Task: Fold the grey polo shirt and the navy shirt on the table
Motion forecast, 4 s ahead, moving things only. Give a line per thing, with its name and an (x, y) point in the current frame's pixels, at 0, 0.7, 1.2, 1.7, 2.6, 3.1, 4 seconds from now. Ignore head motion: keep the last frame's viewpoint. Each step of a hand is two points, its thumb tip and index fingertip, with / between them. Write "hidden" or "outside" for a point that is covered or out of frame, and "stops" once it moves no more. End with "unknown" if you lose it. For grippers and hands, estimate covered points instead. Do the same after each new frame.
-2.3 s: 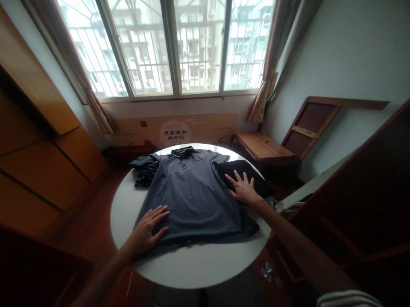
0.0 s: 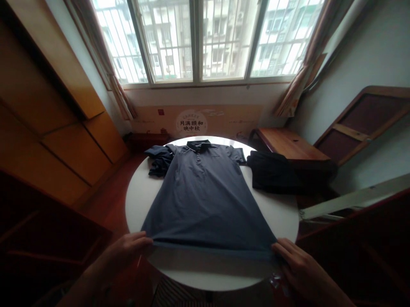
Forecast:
right hand: (287, 260)/(271, 256) (185, 202)/(185, 201) (184, 197)/(185, 199) (183, 197)/(185, 200) (183, 198)/(185, 199) (190, 248)/(190, 228) (292, 250)/(264, 237)

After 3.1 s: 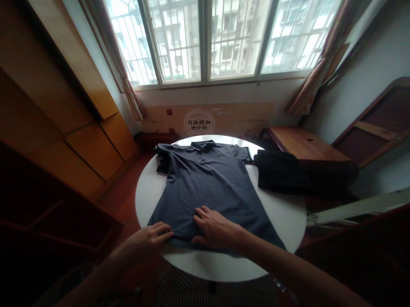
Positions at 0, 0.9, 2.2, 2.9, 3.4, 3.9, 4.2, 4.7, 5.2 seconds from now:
grey polo shirt: (206, 188) (206, 191) (206, 197) (206, 200) (206, 198) (206, 199) (206, 200) (206, 198) (207, 195)
left hand: (159, 238)/(175, 237) (140, 240)/(143, 245) (211, 181)/(211, 171) unknown
right hand: (193, 240)/(194, 223) (297, 250)/(268, 235) (239, 154)/(244, 153) (247, 152)/(249, 145) (234, 149)/(236, 147) (239, 151)/(242, 148) (245, 153)/(246, 151) (246, 151)/(245, 148) (224, 176)/(226, 168)

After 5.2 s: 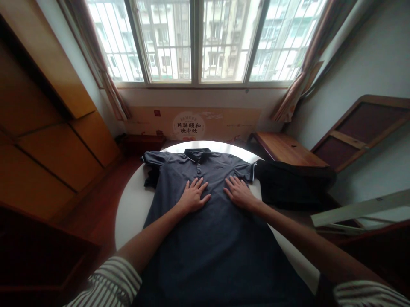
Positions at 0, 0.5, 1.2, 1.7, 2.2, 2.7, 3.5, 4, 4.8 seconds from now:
left hand: (211, 196)/(208, 184) (158, 160)/(151, 157) (171, 160)/(177, 157) (176, 168)/(172, 159) (180, 159)/(180, 162) (183, 164)/(186, 161) (174, 158)/(174, 155) (190, 179)/(193, 173) (190, 186)/(190, 179)
right hand: (224, 190)/(225, 180) (200, 231)/(195, 211) unknown

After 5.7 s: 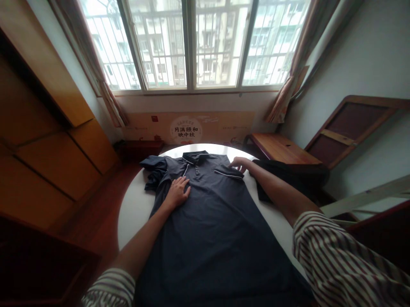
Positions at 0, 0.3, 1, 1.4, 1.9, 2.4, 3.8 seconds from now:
left hand: (189, 188)/(189, 180) (189, 188)/(189, 180) (189, 188)/(189, 181) (189, 188)/(189, 181) (189, 188)/(189, 181) (191, 189)/(193, 184) outside/(200, 294)
right hand: (225, 167)/(232, 166) (233, 179)/(230, 167) (228, 176)/(233, 164) (241, 175)/(236, 167) (235, 176)/(229, 175) (224, 209)/(221, 207) (233, 298)/(219, 288)

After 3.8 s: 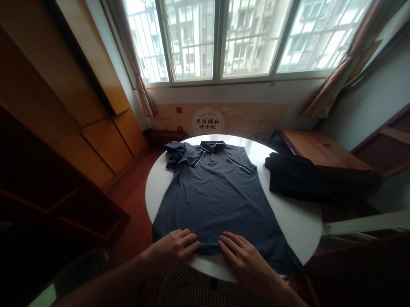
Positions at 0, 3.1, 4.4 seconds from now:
grey polo shirt: (213, 194) (220, 197) (219, 186)
left hand: (194, 256)/(201, 244) (151, 163)/(151, 166) (200, 155)/(201, 157)
right hand: (226, 252)/(216, 244) (323, 196)/(321, 201) (247, 166)/(247, 164)

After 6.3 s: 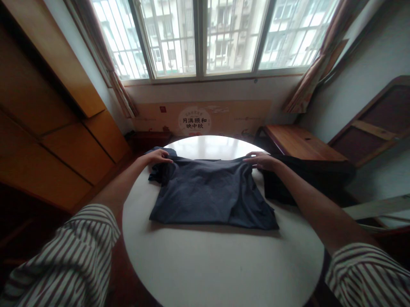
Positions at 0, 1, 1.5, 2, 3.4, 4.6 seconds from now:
left hand: (172, 162)/(167, 161) (181, 167)/(182, 165) (190, 192)/(193, 184) (190, 193)/(193, 184) (189, 196)/(193, 193) (169, 225)/(175, 219)
right hand: (242, 161)/(246, 158) (249, 182)/(259, 187) (256, 191)/(265, 200) (265, 202)/(277, 212) (253, 223)/(252, 222) (246, 226)/(248, 222)

